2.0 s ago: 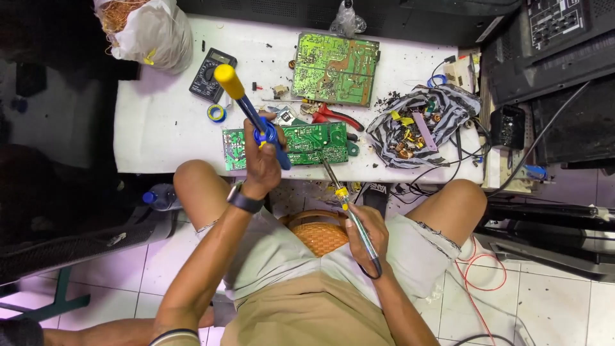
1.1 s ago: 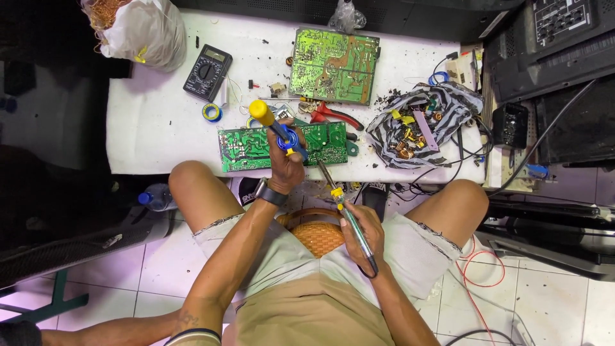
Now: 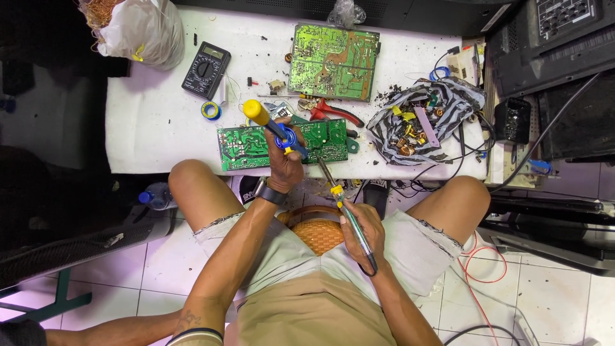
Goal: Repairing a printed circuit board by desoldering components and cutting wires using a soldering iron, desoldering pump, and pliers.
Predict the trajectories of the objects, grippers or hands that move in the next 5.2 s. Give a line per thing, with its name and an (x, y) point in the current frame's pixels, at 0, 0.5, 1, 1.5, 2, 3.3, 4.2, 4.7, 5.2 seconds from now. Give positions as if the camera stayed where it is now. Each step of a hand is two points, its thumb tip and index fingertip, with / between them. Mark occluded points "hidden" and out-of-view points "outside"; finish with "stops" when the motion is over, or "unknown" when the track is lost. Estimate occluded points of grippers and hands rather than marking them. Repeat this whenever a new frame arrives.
blue and yellow desoldering pump: (282, 135) (283, 135) (285, 134) (280, 134) (283, 135) (279, 133) (289, 124) (294, 152) (318, 243)
soldering iron with yellow collar: (345, 209) (346, 209) (348, 208) (346, 210) (346, 209) (346, 208) (347, 207) (364, 215) (411, 227)
left hand: (296, 157)/(290, 120) (298, 157)/(292, 121) (300, 158)/(294, 121) (297, 156)/(290, 119) (298, 158)/(291, 120) (295, 156)/(289, 119) (299, 146)/(295, 110) (310, 170)/(307, 134) (320, 261)/(325, 227)
right hand: (343, 218)/(343, 203) (344, 218)/(344, 202) (347, 217)/(347, 201) (344, 220)/(344, 205) (344, 221)/(344, 205) (344, 218)/(344, 204) (346, 218)/(346, 204) (365, 225)/(366, 209) (420, 257)/(423, 231)

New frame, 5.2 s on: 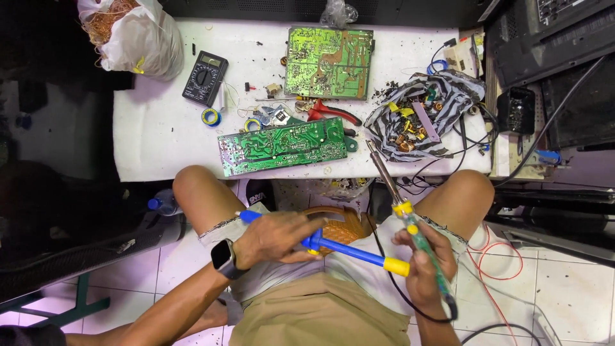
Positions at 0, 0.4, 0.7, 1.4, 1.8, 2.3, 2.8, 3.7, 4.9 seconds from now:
blue and yellow desoldering pump: (315, 241) (312, 272) (321, 282) (336, 271) (316, 192) (266, 141) (270, 150) stops
soldering iron with yellow collar: (409, 223) (383, 255) (382, 259) (374, 249) (441, 193) (353, 200) (349, 202) stops
left hand: (318, 259)/(322, 226) (327, 278)/(321, 255) (333, 276)/(334, 276) (368, 266)/(370, 268) (331, 204)/(321, 185) (279, 151)/(272, 126) (283, 162)/(277, 137) stops
right hand: (419, 252)/(421, 226) (403, 278)/(393, 251) (402, 290)/(393, 256) (391, 277)/(385, 246) (449, 219)/(454, 197) (353, 210)/(352, 195) (350, 211)/(349, 196) (350, 212)/(349, 197) (345, 215)/(345, 201)

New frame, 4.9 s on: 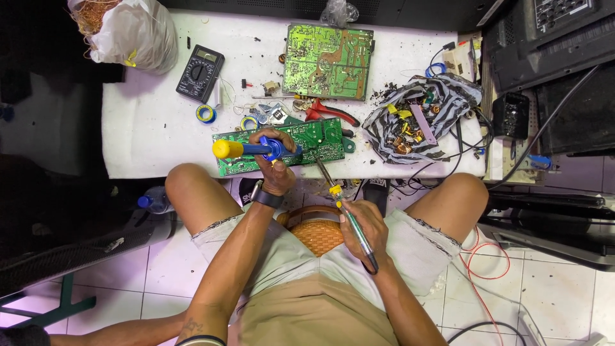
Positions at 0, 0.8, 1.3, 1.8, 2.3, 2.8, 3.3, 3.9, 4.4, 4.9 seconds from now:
blue and yellow desoldering pump: (265, 149) (274, 139) (288, 130) (293, 177) (311, 247) (321, 278) (332, 272) (259, 133) (266, 136) (266, 137)
soldering iron with yellow collar: (343, 207) (345, 207) (346, 205) (376, 214) (396, 235) (391, 252) (364, 248) (346, 209) (340, 206) (340, 206)
left hand: (279, 163)/(274, 137) (286, 154)/(284, 124) (299, 147)/(301, 119) (312, 189)/(303, 155) (317, 241)/(306, 237) (327, 270)/(332, 268) (363, 280)/(366, 271) (276, 147)/(271, 119) (282, 150)/(278, 124) (281, 151)/(277, 125)
right hand: (342, 218)/(343, 204) (345, 217)/(345, 203) (345, 216)/(346, 202) (379, 226)/(380, 211) (410, 261)/(408, 232) (406, 277)/(400, 249) (377, 271)/(370, 242) (346, 220)/(347, 203) (339, 216)/(341, 200) (338, 218)/(339, 203)

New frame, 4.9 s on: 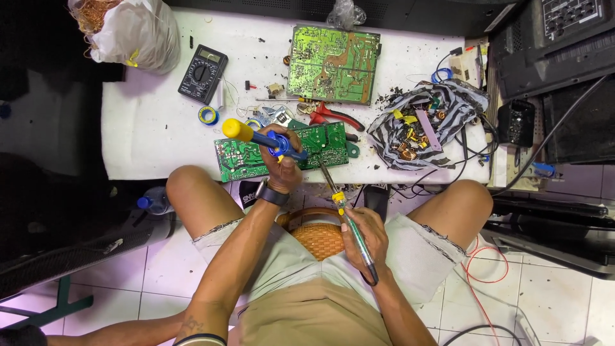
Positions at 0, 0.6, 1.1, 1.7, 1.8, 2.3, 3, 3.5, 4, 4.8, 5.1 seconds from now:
blue and yellow desoldering pump: (273, 143) (271, 141) (272, 142) (273, 140) (271, 140) (291, 132) (299, 209) (308, 266) (317, 289) (308, 208) (269, 164)
soldering iron with yellow collar: (346, 213) (345, 214) (345, 215) (345, 214) (345, 213) (346, 213) (376, 235) (377, 249) (359, 268) (400, 210) (355, 213)
left hand: (288, 158)/(284, 130) (287, 156)/(282, 130) (287, 156)/(282, 130) (287, 155)/(284, 128) (285, 155)/(282, 127) (302, 149)/(301, 121) (316, 220)/(308, 187) (311, 255)/(305, 256) (348, 295)/(342, 282) (326, 223)/(317, 202) (287, 176)/(277, 148)
right hand: (344, 226)/(345, 210) (343, 228)/(344, 211) (343, 227)/(345, 212) (343, 226)/(344, 211) (343, 226)/(344, 211) (344, 225)/(346, 212) (377, 249)/(380, 232) (391, 272)/(385, 246) (379, 291)/(367, 264) (404, 227)/(409, 208) (355, 223)/(356, 207)

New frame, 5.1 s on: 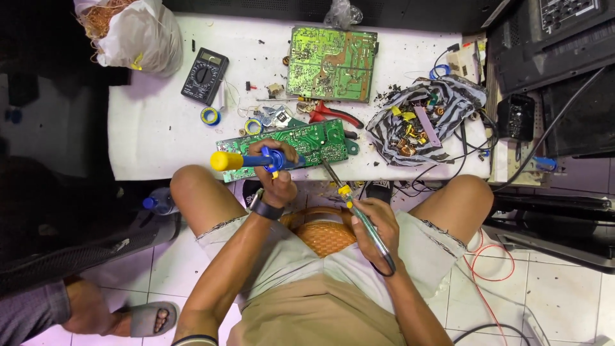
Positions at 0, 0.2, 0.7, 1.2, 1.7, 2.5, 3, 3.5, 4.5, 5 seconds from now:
blue and yellow desoldering pump: (267, 161) (271, 163) (280, 170) (280, 170) (276, 148) (308, 163) (289, 140) (278, 166) (307, 196) (308, 200)
soldering iron with yellow collar: (354, 209) (351, 207) (345, 208) (345, 205) (349, 204) (350, 208) (385, 225) (421, 224) (381, 168) (381, 166)
long green circuit board: (283, 149) (283, 149) (283, 149) (283, 149) (283, 149) (283, 149) (285, 150) (289, 147) (342, 171) (343, 173)
left hand: (285, 171)/(275, 146) (292, 173)/(282, 147) (301, 181)/(290, 155) (300, 180)/(290, 154) (291, 163)/(285, 133) (327, 178)/(318, 148) (313, 161)/(296, 128) (290, 181)/(284, 138) (343, 230)/(330, 177) (341, 234)/(334, 178)
right hand: (354, 218)/(354, 202) (351, 217)/(351, 201) (344, 220)/(343, 205) (346, 218)/(344, 202) (349, 215)/(348, 198) (350, 217)/(349, 202) (386, 240)/(393, 222) (412, 240)/(422, 227) (356, 195)/(373, 198) (370, 191)/(383, 200)

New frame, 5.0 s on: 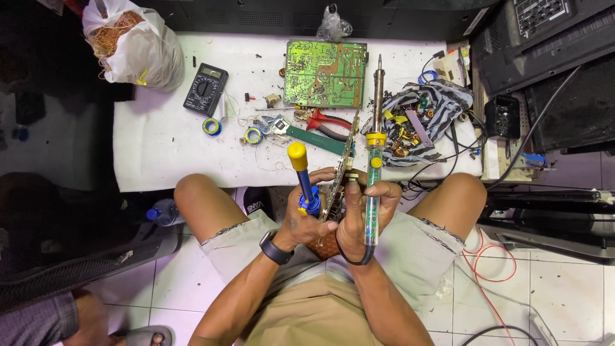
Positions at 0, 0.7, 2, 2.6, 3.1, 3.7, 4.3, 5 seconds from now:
blue and yellow desoldering pump: (307, 195) (308, 191) (280, 104) (293, 134) (295, 146) (273, 150) stops
soldering iron with yellow collar: (375, 161) (381, 160) (395, 172) (385, 174) (367, 176) (355, 180) (310, 154) (328, 153)
long green circuit board: (339, 171) (337, 167) (275, 92) stops
small coil component: (352, 177) hidden (377, 185) (365, 186) (347, 189) (337, 190) (300, 166) (286, 139)
left hand: (339, 226)/(331, 174) (341, 214)/(318, 172) (291, 119)/(284, 86) (302, 142)/(295, 117) (303, 153)/(299, 135) (271, 157)/(274, 133) (304, 174)/(297, 150) (286, 144)/(285, 135)
right hand: (365, 185)/(378, 194) (338, 193)/(370, 189) (383, 190)/(391, 193) (372, 192)/(381, 197) (352, 198)/(358, 202) (341, 200)/(344, 201) (303, 173)/(299, 172) (317, 174)/(316, 162)

